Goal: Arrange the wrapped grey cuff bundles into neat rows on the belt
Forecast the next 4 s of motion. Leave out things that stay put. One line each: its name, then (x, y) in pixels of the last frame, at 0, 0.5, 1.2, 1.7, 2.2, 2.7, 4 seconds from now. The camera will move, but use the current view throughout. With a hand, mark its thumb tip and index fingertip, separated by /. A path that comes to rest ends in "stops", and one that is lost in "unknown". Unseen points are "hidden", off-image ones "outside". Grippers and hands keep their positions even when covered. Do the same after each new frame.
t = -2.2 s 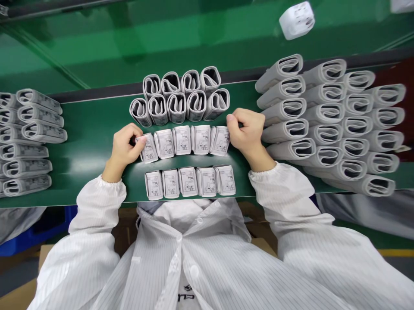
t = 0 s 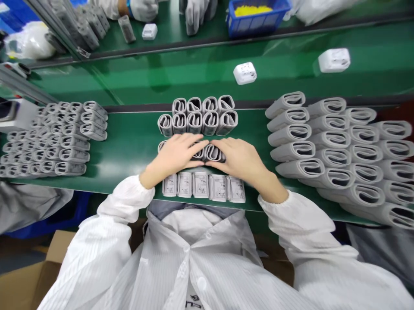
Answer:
row of grey rolled cuffs: (193, 152) (173, 148) (173, 148) (186, 147) (202, 145) (202, 146) (205, 138)
grey rolled cuff: (199, 152) (222, 167) (94, 151) (94, 142) stops
left hand: (202, 164)/(205, 146) (214, 181)/(229, 152) (97, 152)/(88, 148) (158, 153)/(151, 138) (177, 141)/(175, 145) (175, 141)/(174, 145) (162, 157)/(163, 146)
right hand: (206, 162)/(208, 145) (212, 184)/(220, 140) (216, 149)/(220, 133) (207, 156)/(205, 137) (222, 140)/(223, 137) (232, 135)/(229, 141) (241, 158)/(242, 154)

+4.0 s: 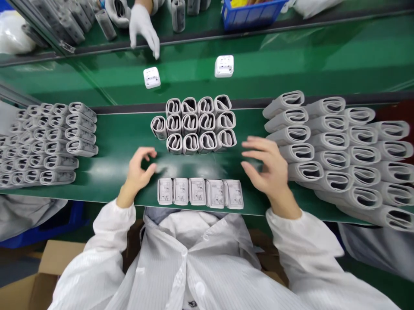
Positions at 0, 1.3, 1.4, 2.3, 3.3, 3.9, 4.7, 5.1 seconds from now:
row of five grey rolled cuffs: (198, 192) (198, 175) (198, 175) (198, 174) stops
left hand: (155, 164)/(156, 150) (166, 186)/(162, 162) (165, 185)/(162, 163) (166, 185)/(159, 163) stops
right hand: (238, 163)/(238, 159) (239, 169)/(240, 175) (240, 169)/(240, 175) (240, 168)/(241, 175) (245, 167)/(242, 174) (248, 169)/(241, 172) (249, 169)/(241, 171) (243, 172)/(239, 170)

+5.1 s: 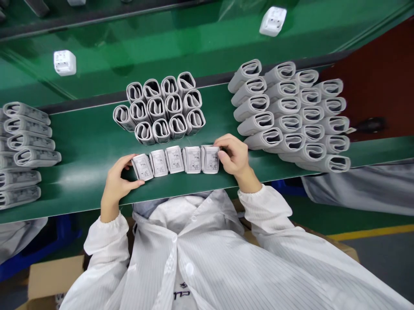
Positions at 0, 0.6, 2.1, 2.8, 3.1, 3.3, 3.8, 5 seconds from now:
row of grey rolled cuffs: (169, 127) (169, 127) (136, 57) outside stops
row of five grey rolled cuffs: (175, 159) (164, 152) (141, 78) (80, 36) stops
cluster of nine grey rolled cuffs: (158, 98) (149, 105) (125, 26) outside stops
batch of twenty grey rolled cuffs: (291, 116) (291, 116) (291, 116) (291, 116) (276, 117) (270, 111) (195, 124) (168, 143)
left hand: (146, 180)/(135, 157) (162, 180)/(163, 179) (140, 93)/(115, 70) (143, 122)/(142, 107) (158, 139)/(163, 131) (172, 147)/(179, 137) (170, 158)/(188, 144) (170, 202)/(167, 185)
right hand: (215, 152)/(213, 150) (154, 104)/(155, 81) (158, 84)/(171, 53) (212, 131)/(210, 104) (311, 110)/(324, 103) (282, 109)/(296, 95) (208, 120)/(205, 97) (158, 161)/(143, 162)

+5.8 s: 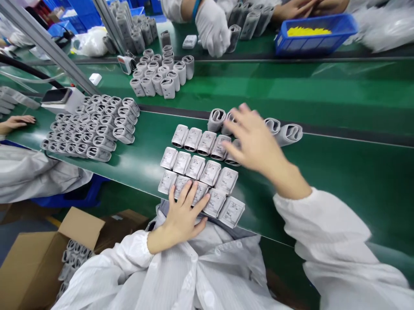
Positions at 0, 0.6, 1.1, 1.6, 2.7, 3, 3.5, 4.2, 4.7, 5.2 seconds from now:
batch of twenty grey rolled cuffs: (207, 168) (202, 166) (196, 167) (210, 174) (220, 161) stops
left hand: (203, 216)/(209, 195) (201, 214)/(206, 194) (162, 171)/(149, 152) (234, 152)/(246, 129) (193, 123)/(193, 126) (193, 124)/(196, 118) (194, 127)/(195, 117) (195, 123)/(195, 114) stops
right hand: (221, 144)/(217, 121) (209, 128)/(212, 117) (238, 183)/(227, 159) (208, 254)/(188, 204) (260, 138)/(255, 133) (258, 141)/(263, 125) (261, 141)/(265, 124) stops

